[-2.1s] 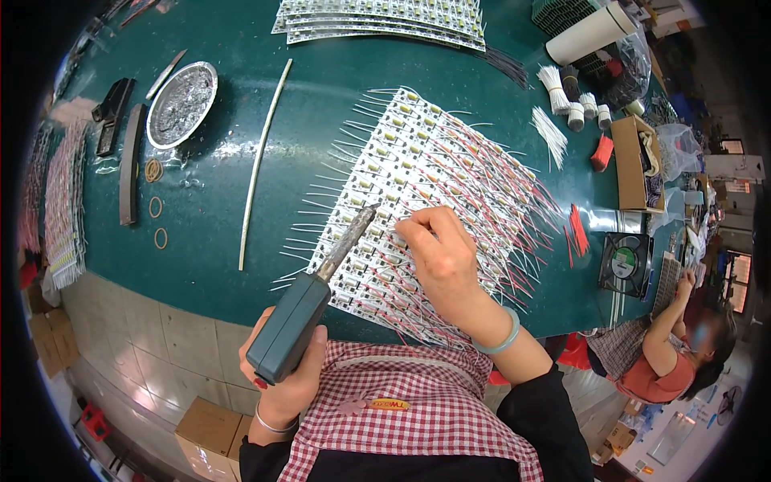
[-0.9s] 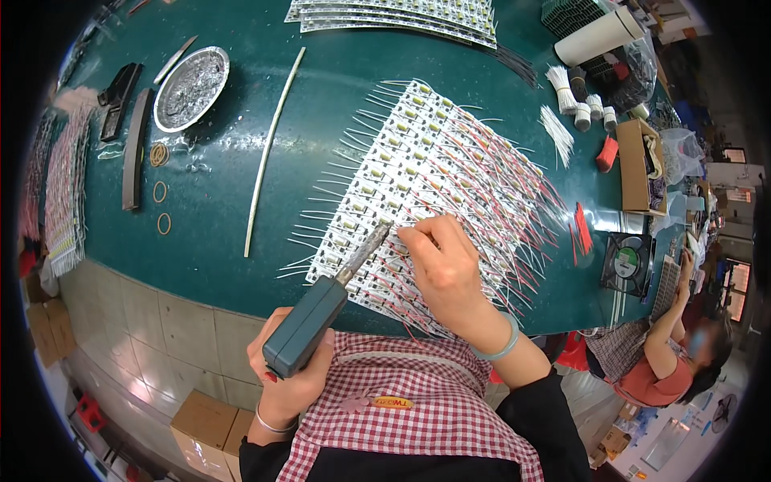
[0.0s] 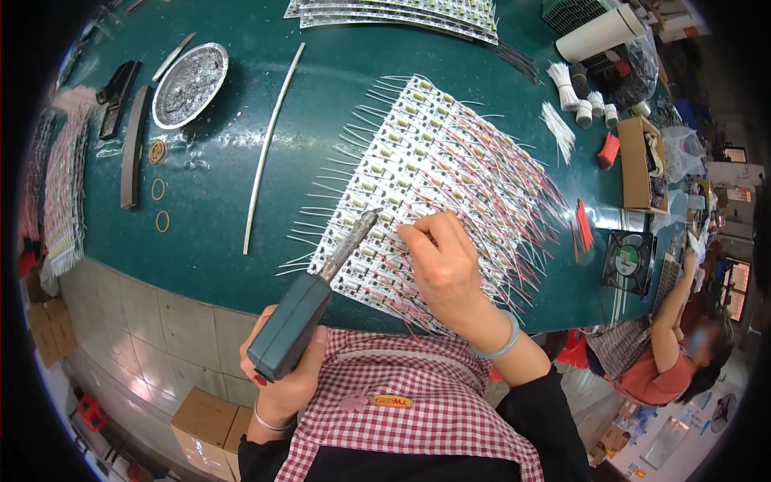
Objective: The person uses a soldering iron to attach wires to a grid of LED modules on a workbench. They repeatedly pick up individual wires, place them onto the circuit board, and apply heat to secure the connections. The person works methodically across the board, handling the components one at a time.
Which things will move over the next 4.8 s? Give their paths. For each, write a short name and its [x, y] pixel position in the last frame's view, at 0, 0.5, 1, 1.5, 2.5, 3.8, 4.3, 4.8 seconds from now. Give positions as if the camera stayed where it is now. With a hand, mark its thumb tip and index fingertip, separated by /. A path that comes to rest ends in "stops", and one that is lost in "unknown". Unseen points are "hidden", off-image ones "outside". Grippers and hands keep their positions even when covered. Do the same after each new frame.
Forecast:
dark green soldering gun: [302, 306] [321, 302] [275, 310] [117, 256] [319, 300] [275, 312] [316, 319] [314, 316]
small bunch of red wires: [404, 225] [403, 224] [404, 225] [402, 224] [402, 227] [398, 244] [394, 238] [394, 238]
left hand: [317, 332]/[305, 314] [327, 328]/[319, 318] [288, 329]/[274, 316] [154, 266]/[134, 250] [321, 322]/[315, 310] [296, 344]/[276, 320] [321, 346]/[312, 336] [321, 343]/[313, 335]
right hand: [416, 249]/[407, 228] [415, 250]/[406, 229] [416, 251]/[406, 229] [412, 252]/[404, 229] [408, 257]/[403, 226] [412, 270]/[401, 248] [406, 264]/[398, 245] [405, 264]/[398, 243]

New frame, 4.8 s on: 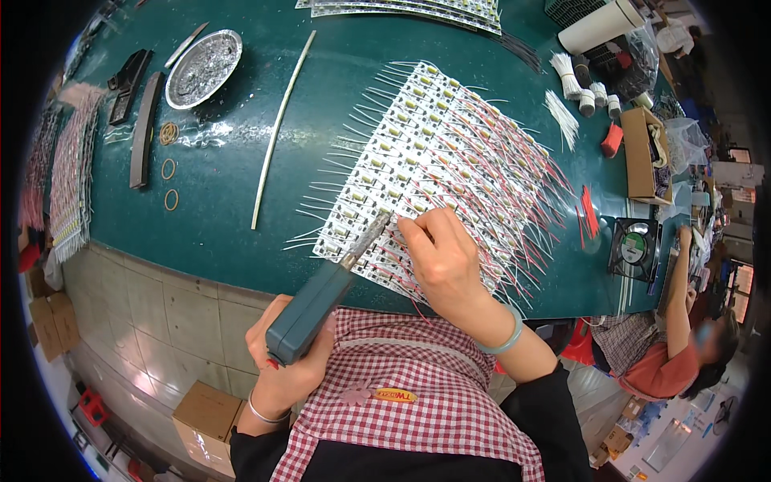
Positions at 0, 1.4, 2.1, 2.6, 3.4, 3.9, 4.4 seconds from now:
dark green soldering gun: [320, 294] [314, 310] [303, 316] [319, 312] [300, 316] [307, 326] [314, 326]
small bunch of red wires: [402, 217] [396, 232] [396, 232] [396, 232] [399, 240] [389, 249] [388, 248]
left hand: [327, 322]/[319, 313] [323, 335]/[315, 324] [317, 340]/[310, 325] [326, 334]/[317, 326] [320, 341]/[307, 322] [319, 351]/[308, 336] [322, 347]/[313, 339]
right hand: [413, 243]/[407, 222] [407, 256]/[400, 239] [407, 256]/[400, 239] [407, 256]/[400, 239] [410, 258]/[403, 243] [403, 265]/[393, 256] [402, 267]/[392, 254]

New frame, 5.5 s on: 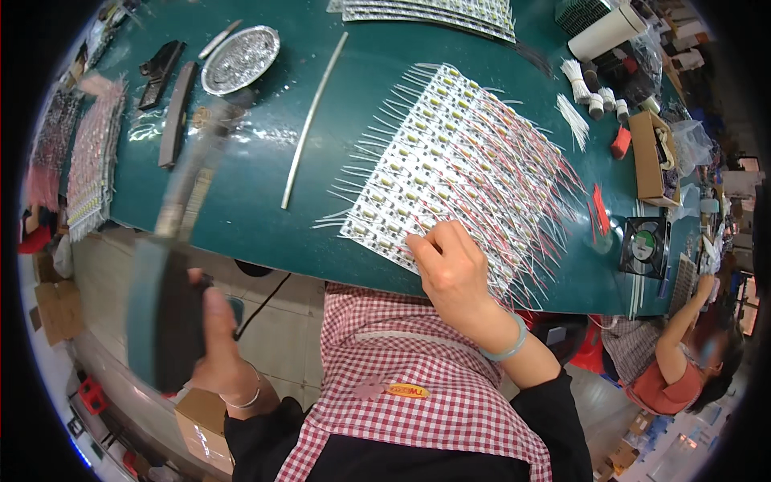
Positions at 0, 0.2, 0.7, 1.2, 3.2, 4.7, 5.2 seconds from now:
dark green soldering gun: [166, 280] [111, 198] [170, 264] [309, 323] hidden [248, 143] [263, 139]
small bunch of red wires: [411, 236] [413, 234] [423, 240] [401, 252] hidden hidden hidden
small bunch of black wires: hidden hidden hidden hidden hidden [530, 54] [500, 79]
left hand: [205, 291]/[172, 268] [152, 181]/[150, 180] [213, 293]/[174, 254] [323, 345]/[312, 329] unknown
right hand: [424, 257]/[415, 242] [425, 255]/[417, 239] [429, 256]/[429, 244] [408, 264]/[406, 255] [523, 74]/[529, 67] [540, 64]/[537, 56] [491, 113]/[483, 100]

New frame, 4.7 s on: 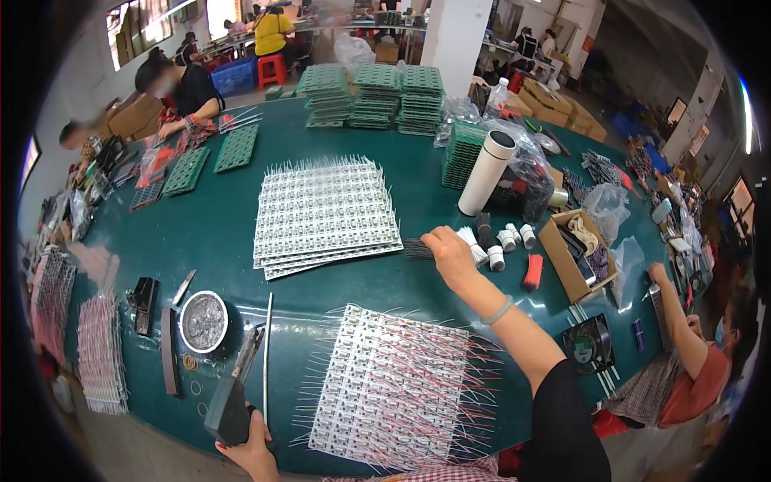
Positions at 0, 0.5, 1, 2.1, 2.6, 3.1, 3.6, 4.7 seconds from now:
dark green soldering gun: [231, 395] [240, 403] [274, 375] [350, 366] [343, 371] [336, 380] [343, 382] [337, 385]
small bunch of black wires: [420, 246] [406, 276] [390, 309] [397, 323] [398, 323] [393, 321] [397, 333] [396, 334]
left hand: [254, 414]/[238, 403] [266, 416]/[247, 403] [300, 400]/[279, 374] [355, 384]/[347, 383] [350, 389]/[343, 383] [346, 399]/[336, 388] stops
right hand: [432, 249]/[426, 245] [406, 311]/[397, 301] [399, 306]/[390, 303] [400, 336]/[389, 322] [401, 336]/[389, 323] [405, 334]/[394, 320] [400, 345]/[388, 330] [398, 345]/[387, 331]

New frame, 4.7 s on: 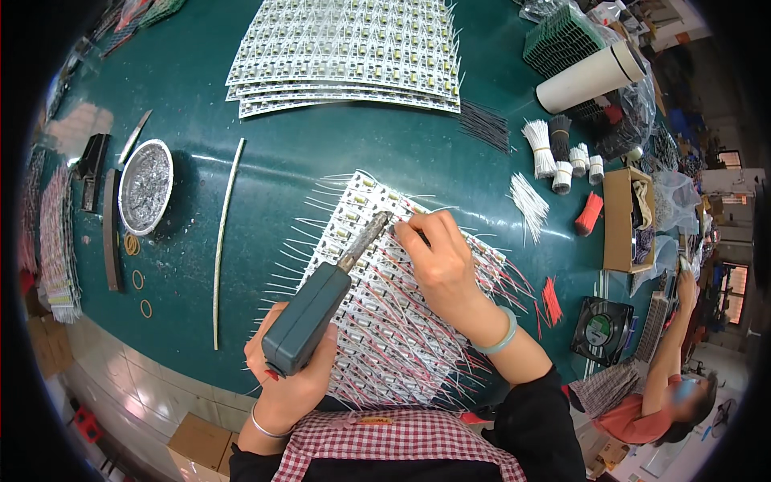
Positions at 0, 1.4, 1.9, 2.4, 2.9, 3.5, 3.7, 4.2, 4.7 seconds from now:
dark green soldering gun: [318, 300] [322, 313] [320, 315] [326, 315] [321, 317] [325, 315] [325, 315] [330, 316] [322, 318]
small bunch of black wires: [416, 233] [410, 249] stops
left hand: [327, 330]/[318, 315] [325, 340]/[316, 330] [324, 341]/[315, 331] [331, 343]/[312, 327] [324, 343]/[314, 339] [324, 341]/[316, 331] [325, 342]/[316, 333] [331, 345]/[317, 332] [322, 346]/[315, 334]
right hand: [414, 247]/[405, 226] [407, 264]/[396, 242] stops

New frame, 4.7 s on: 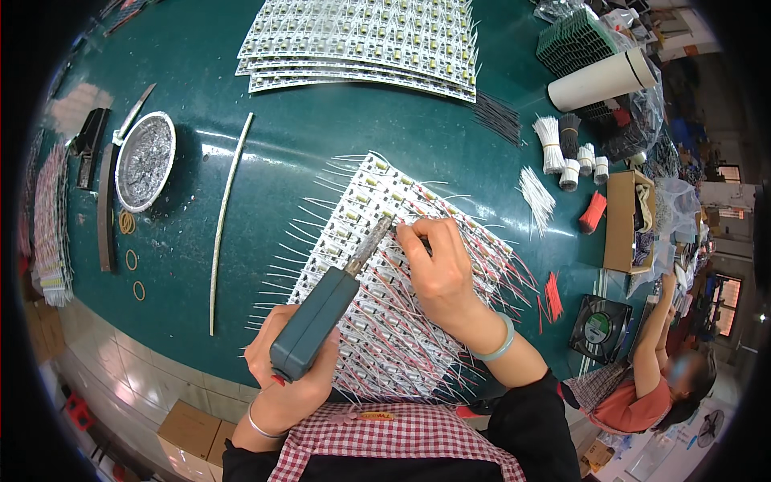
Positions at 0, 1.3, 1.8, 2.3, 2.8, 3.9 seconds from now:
dark green soldering gun: [326, 304] [327, 302] [331, 300] [337, 302] [109, 330] [327, 296]
left hand: [326, 333]/[319, 321] [329, 332]/[319, 319] [331, 330]/[323, 318] [339, 334]/[317, 310] [163, 327]/[127, 305] [327, 324]/[321, 315]

